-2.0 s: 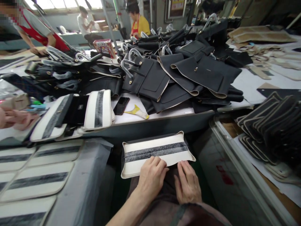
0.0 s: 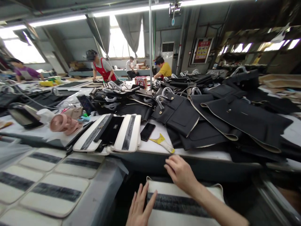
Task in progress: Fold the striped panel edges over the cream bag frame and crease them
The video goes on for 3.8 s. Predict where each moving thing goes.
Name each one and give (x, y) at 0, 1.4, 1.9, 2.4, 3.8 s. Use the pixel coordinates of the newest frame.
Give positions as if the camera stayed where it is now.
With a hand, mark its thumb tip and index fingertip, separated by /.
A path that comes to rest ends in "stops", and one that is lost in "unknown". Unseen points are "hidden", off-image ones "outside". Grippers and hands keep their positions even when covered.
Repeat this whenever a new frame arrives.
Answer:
black bag with cream striped panel: (181, 204) (217, 204) (221, 213) (223, 209) (205, 193)
yellow creasing tool: (163, 143) hidden outside outside outside
left hand: (157, 218)/(156, 193) outside/(274, 223) (262, 223)/outside (262, 220)/(274, 220) (241, 193)/(243, 197)

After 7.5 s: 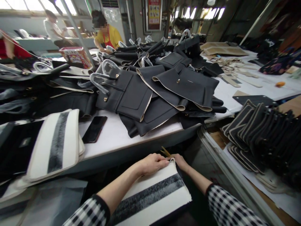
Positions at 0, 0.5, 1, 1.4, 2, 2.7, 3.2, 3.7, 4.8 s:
black bag with cream striped panel: (151, 196) (148, 197) (149, 193) (148, 193) (130, 223) outside outside outside outside
yellow creasing tool: (167, 153) (181, 157) (179, 154) (178, 157) (165, 180) (55, 214) (35, 217) (31, 220) (33, 222)
left hand: (170, 163)/(168, 167) (168, 165)/(164, 149) (168, 162)/(164, 163) (167, 161)/(162, 164) (151, 189)/(145, 182) unknown
right hand: (169, 155)/(173, 163) (171, 151)/(178, 159) (164, 150)/(171, 153) (164, 151)/(169, 155) (148, 172)/(153, 171) (23, 221)/(56, 211) outside/(37, 219) outside/(33, 224) outside

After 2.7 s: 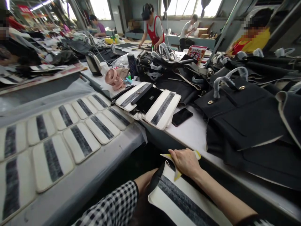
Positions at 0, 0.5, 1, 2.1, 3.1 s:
black bag with cream striped panel: (183, 202) (176, 186) (175, 187) (172, 185) (174, 195)
yellow creasing tool: (181, 163) (168, 151) (167, 151) (170, 154) (174, 166)
right hand: (170, 150)/(176, 159) (155, 148)/(164, 151) (154, 151)/(163, 152) (155, 151)/(164, 155) (158, 157)/(166, 165)

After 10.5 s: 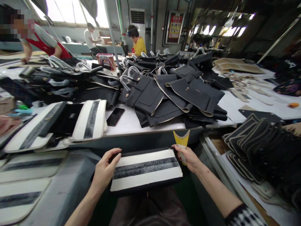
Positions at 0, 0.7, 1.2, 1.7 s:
black bag with cream striped panel: (146, 169) (156, 157) (154, 160) (155, 161)
yellow creasing tool: (182, 146) (180, 137) (188, 154) (186, 151)
left hand: (121, 154)/(121, 150) (172, 141)/(174, 142) (180, 151)/(182, 144) (185, 157)/(186, 153)
right hand: (175, 146)/(173, 147) (174, 139)/(174, 142) (181, 152)/(177, 156) (179, 154)/(175, 158)

